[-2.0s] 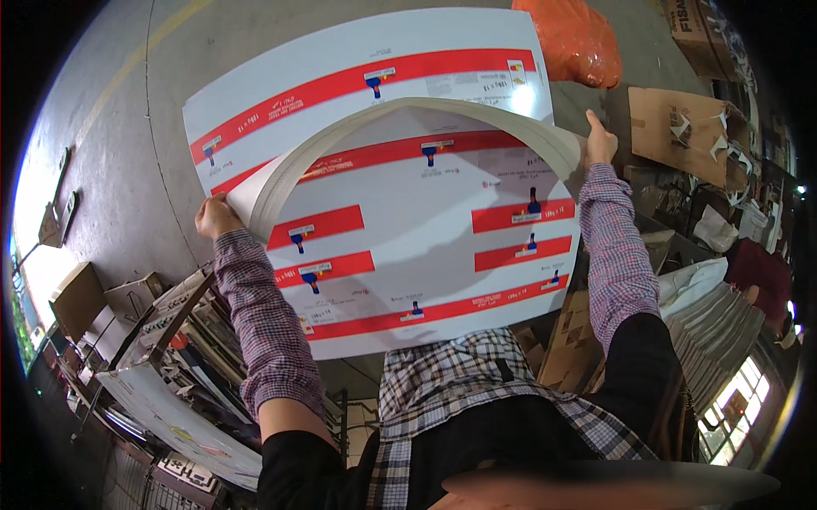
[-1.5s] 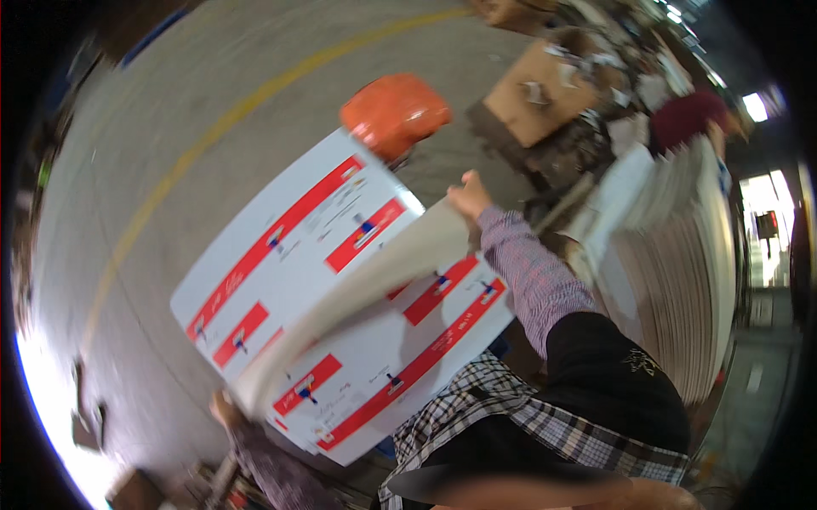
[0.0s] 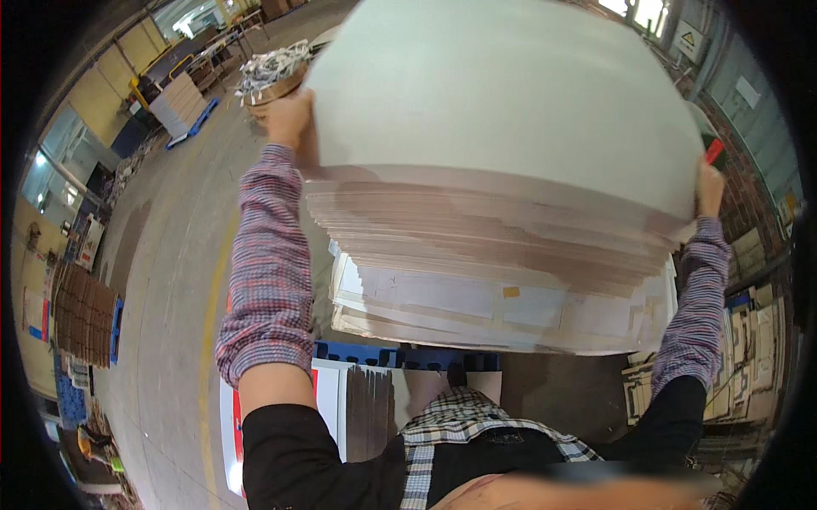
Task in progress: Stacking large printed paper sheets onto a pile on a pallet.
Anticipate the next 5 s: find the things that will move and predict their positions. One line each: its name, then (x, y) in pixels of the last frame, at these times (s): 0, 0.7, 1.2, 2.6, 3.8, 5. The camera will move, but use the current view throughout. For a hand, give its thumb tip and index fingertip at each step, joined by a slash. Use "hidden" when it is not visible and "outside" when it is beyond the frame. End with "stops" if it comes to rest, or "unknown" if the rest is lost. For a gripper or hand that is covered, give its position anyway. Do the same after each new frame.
bundle of large printed sheets: (504, 96) (482, 129) (498, 126) hidden hidden hidden
bundle of large printed sheets: (319, 402) (319, 402) (319, 402) (328, 409) (331, 430) (350, 415)
left hand: (308, 92)/(296, 102) (302, 184)/(309, 190) (309, 356)/(308, 351) outside (318, 496)/(313, 490) outside
right hand: (700, 155)/(703, 172) (689, 218)/(687, 216) (559, 264)/(551, 259) (345, 343)/(363, 338) (319, 405)/(316, 414) (299, 407)/(283, 419)

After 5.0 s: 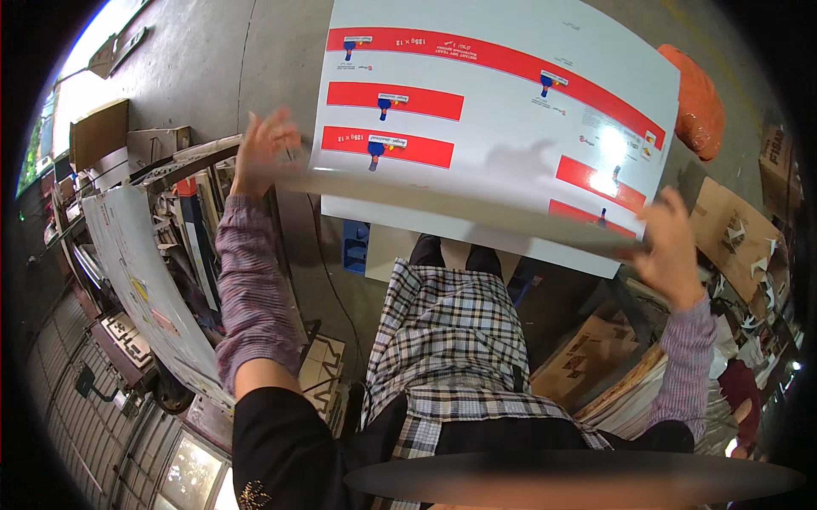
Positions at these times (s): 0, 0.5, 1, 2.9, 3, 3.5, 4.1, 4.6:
bundle of large printed sheets: (485, 147) (480, 152) (495, 144) (508, 231) (512, 232) (528, 247) (514, 166) (512, 173)
left hand: (248, 133)/(271, 130) (305, 190)/(311, 191) (308, 148)/(313, 140) (380, 124)/(372, 120) (326, 119)/(312, 103) (276, 140)/(246, 148) (290, 52)/(279, 52) (277, 48)/(277, 51)
right hand: (623, 240)/(614, 193) (564, 144)/(562, 111) (517, 33)/(540, 33) (597, 202)/(603, 206) (635, 224)/(638, 228) (657, 266)/(660, 274) (664, 191)/(657, 199) (662, 183)/(667, 196)

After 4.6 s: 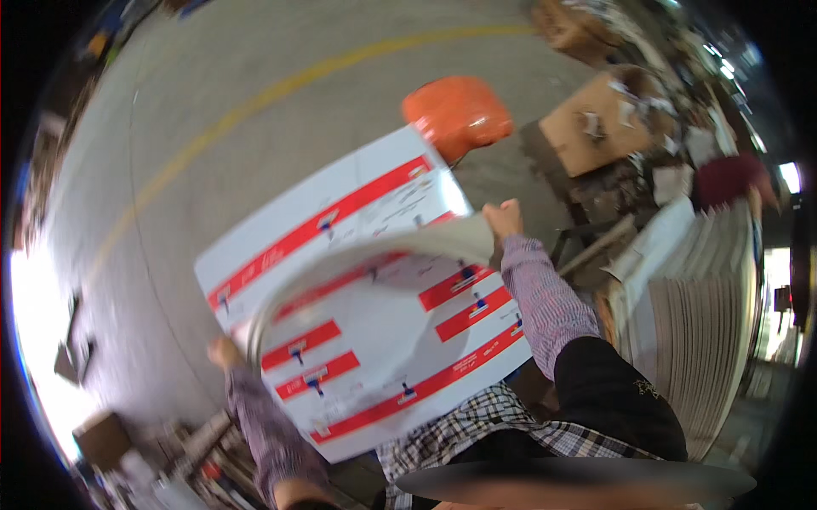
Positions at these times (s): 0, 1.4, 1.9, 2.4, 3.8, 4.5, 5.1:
bundle of large printed sheets: (389, 325) hidden (772, 315) (782, 320) (756, 337) hidden hidden
bundle of large printed sheets: (332, 217) (332, 217) (332, 217) (332, 217) (332, 217) (360, 274) (354, 265)

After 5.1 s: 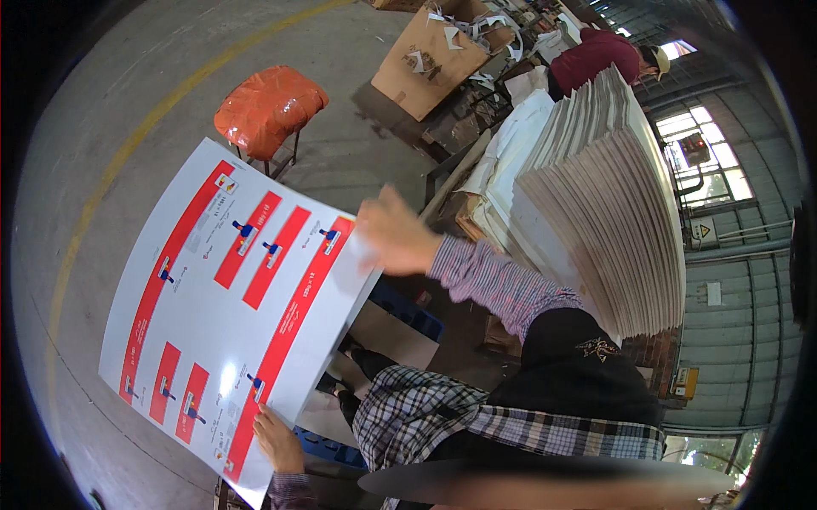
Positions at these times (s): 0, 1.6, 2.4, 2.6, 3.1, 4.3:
bundle of large printed sheets: (223, 312) (219, 347) (226, 335) (218, 343) (242, 323) (285, 387)
left hand: (276, 425)/(258, 406) (149, 442)/(160, 432) (192, 456)/(195, 452) (220, 485)/(218, 481) (133, 404)/(122, 397) (176, 420)/(174, 420)
right hand: (367, 270)/(361, 233) (269, 258)/(235, 232) (150, 250)/(155, 225) (150, 261)/(160, 233) (183, 254)/(178, 243) (314, 238)/(317, 224)

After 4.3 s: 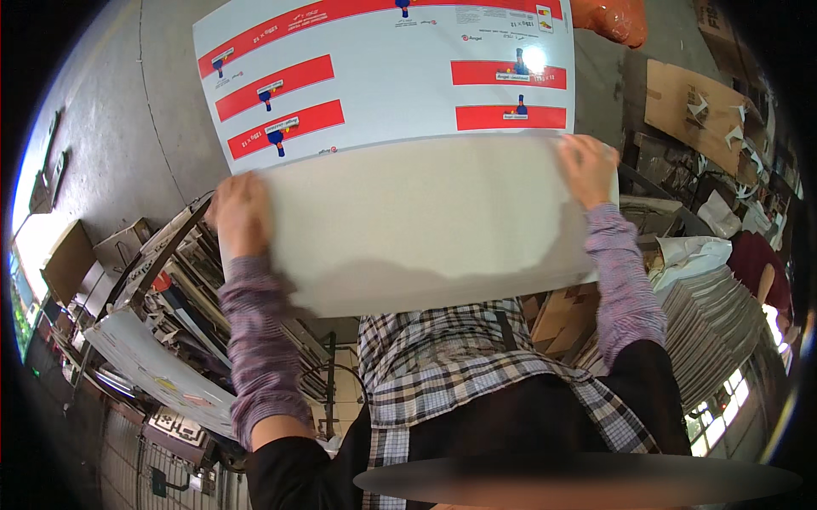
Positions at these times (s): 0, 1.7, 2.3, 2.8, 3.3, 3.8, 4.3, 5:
bundle of large printed sheets: (415, 227) (437, 179) (490, 372) outside (697, 409) (690, 393) (691, 395) hidden
bundle of large printed sheets: (396, 83) (396, 83) (396, 83) (396, 83) (396, 83) (396, 83) (396, 83) (399, 131)
left hand: (261, 181)/(253, 178) (193, 156)/(203, 152) (252, 175)/(277, 171) unknown
right hand: (550, 144)/(557, 134) (595, 98)/(602, 109) (564, 389)/(554, 384) outside (622, 462)/(618, 461) (613, 437)/(611, 427) (610, 438)/(606, 433) (552, 201)/(552, 197)

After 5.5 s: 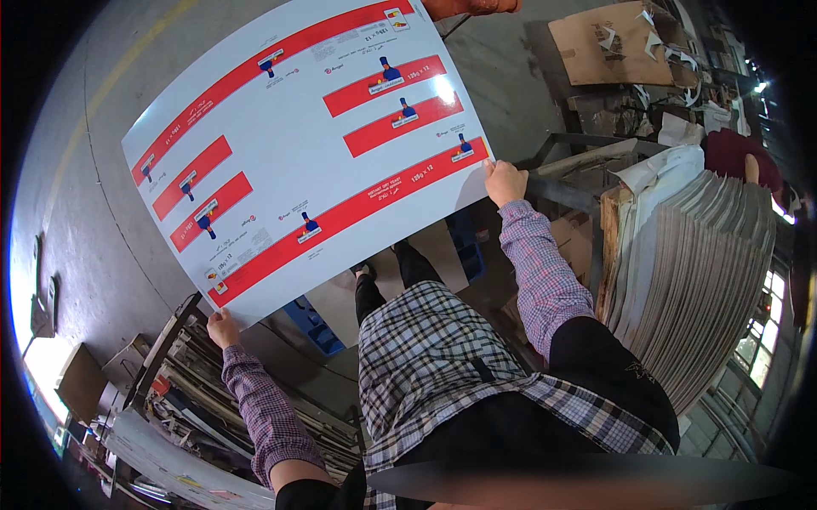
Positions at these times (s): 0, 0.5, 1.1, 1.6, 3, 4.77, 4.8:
bundle of large printed sheets: (300, 159) (317, 152) (321, 144) (356, 196) (381, 207) (381, 254) (388, 257)
left hand: (223, 305)/(223, 313) (239, 304)/(228, 299) (314, 287)/(309, 257) (273, 300)/(253, 277) (245, 349)/(247, 346) (250, 228)/(243, 228) (252, 239)/(247, 236)
right hand: (487, 161)/(497, 172) (503, 160)/(499, 167) (464, 254)/(442, 214) (489, 221)/(452, 198) (493, 321)/(450, 308) (379, 339)/(359, 292) (378, 351)/(362, 302)

